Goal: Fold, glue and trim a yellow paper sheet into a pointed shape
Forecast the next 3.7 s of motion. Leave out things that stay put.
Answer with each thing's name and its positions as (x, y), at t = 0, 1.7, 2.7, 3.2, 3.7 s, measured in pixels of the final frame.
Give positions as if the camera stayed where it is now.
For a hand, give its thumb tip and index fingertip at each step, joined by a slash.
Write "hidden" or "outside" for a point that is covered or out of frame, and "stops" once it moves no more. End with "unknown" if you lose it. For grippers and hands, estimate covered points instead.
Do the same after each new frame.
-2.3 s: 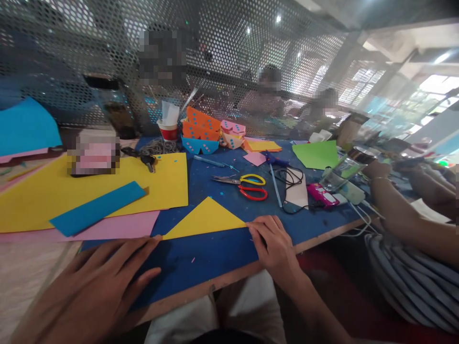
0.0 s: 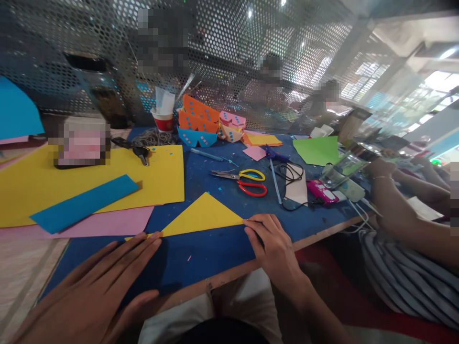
folded yellow paper triangle: (204, 216) hidden (197, 224) (189, 213) (191, 214)
right hand: (250, 227)/(240, 224) (218, 247)/(213, 245) (192, 192)/(198, 192) (184, 185)/(203, 190) (189, 181)/(209, 190)

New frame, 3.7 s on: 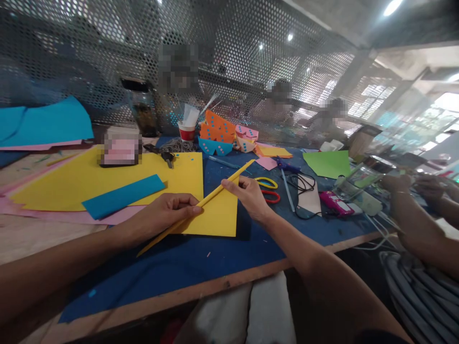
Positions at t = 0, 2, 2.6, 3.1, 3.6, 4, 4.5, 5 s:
folded yellow paper triangle: (212, 212) (209, 212) (208, 214) (211, 211) (208, 214) (209, 220) (209, 222) (214, 224)
blue hot glue gun: (288, 167) (288, 167) (288, 167) (288, 167) (292, 163) (295, 159) (298, 156) (276, 163)
right hand: (214, 180)/(227, 192) (215, 183)/(228, 196) (219, 177)/(235, 195) (220, 174)/(234, 191) (269, 153)/(266, 152) unknown

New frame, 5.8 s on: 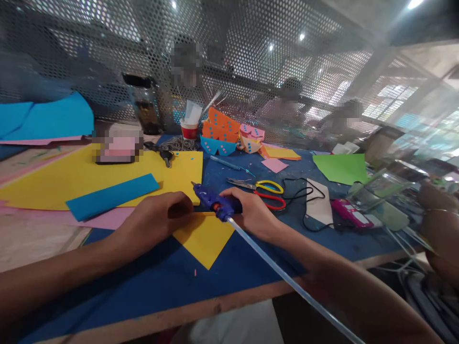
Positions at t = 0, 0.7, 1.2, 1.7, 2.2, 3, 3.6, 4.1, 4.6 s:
blue hot glue gun: (215, 201) (230, 191) (228, 204) (223, 208) (222, 207) (224, 207) (231, 206) (236, 206) (244, 207)
left hand: (198, 214)/(188, 216) (188, 212)/(187, 207) (188, 213)/(187, 207) (188, 214)/(187, 207) (189, 212)/(186, 209) (192, 211)/(184, 210) (188, 213)/(184, 211) stops
right hand: (220, 217)/(216, 202) (220, 212)/(223, 205) (225, 227)/(229, 221) (222, 229)/(220, 220) (222, 227)/(218, 218) (225, 227)/(224, 219) (229, 225)/(233, 220) (233, 223)/(237, 219) (241, 222)/(247, 222)

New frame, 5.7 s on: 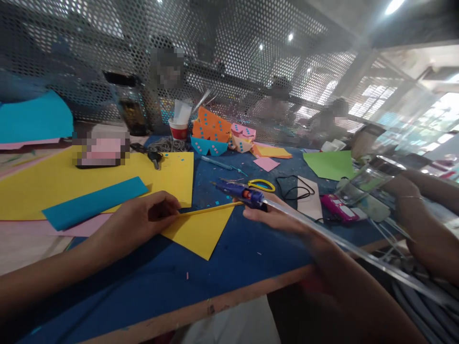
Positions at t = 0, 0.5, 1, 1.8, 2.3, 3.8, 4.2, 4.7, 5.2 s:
blue hot glue gun: (242, 193) (282, 165) (287, 162) (286, 170) stops
left hand: (175, 217)/(175, 213) (175, 215)/(174, 213) (179, 214)/(176, 213) (182, 215)/(182, 216) (176, 214)/(184, 218) (176, 219)/(185, 223) (175, 219)/(185, 224) (171, 219)/(184, 223) (174, 219)/(191, 223)
right hand: (238, 215)/(231, 202) (279, 177)/(277, 163) (278, 165)/(285, 162) (211, 210)/(210, 213) (212, 208)/(214, 210) (217, 210)/(217, 215) (217, 213)/(219, 219) (219, 213)/(215, 216) (216, 213)/(212, 216)

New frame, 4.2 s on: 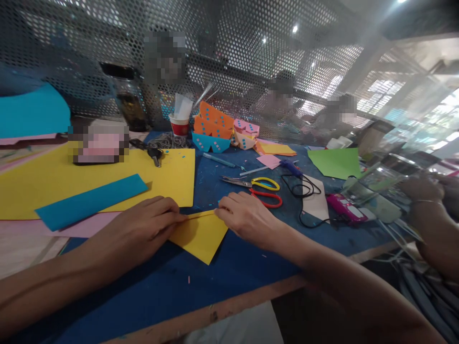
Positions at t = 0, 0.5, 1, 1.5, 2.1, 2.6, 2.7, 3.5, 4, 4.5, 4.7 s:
left hand: (175, 219)/(186, 223) (171, 218)/(186, 222) (175, 218)/(192, 222) (174, 217)/(194, 219) (178, 217)/(196, 218) (168, 218)/(186, 222) (169, 218)/(184, 223) (164, 222)/(179, 226) (167, 220)/(190, 221) (168, 218)/(190, 221) (168, 219)/(184, 223)
right hand: (219, 212)/(221, 218) (221, 212)/(217, 215) (218, 212)/(214, 216) (218, 210)/(206, 214) (223, 209)/(211, 213) (227, 210)/(217, 216) (227, 212)/(219, 217) (228, 210)/(226, 216) (217, 211)/(200, 215) (219, 210)/(210, 217) (224, 210)/(216, 217)

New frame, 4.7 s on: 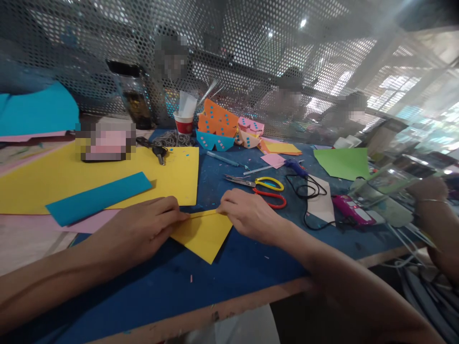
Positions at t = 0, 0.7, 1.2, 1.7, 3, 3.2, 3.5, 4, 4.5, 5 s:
left hand: (171, 217)/(187, 221) (178, 221)/(187, 223) (177, 224)/(186, 225) (183, 242)/(185, 224) (187, 242)/(186, 224) (183, 232)/(186, 225) (176, 229)/(186, 225) stops
right hand: (227, 209)/(219, 216) (227, 210)/(219, 213) (205, 255)/(215, 240) (208, 246)/(216, 244) (213, 236)/(218, 236) (214, 231)/(218, 235) (210, 238)/(216, 239) (210, 250)/(209, 249) (209, 250)/(212, 252) (207, 235)/(212, 234)

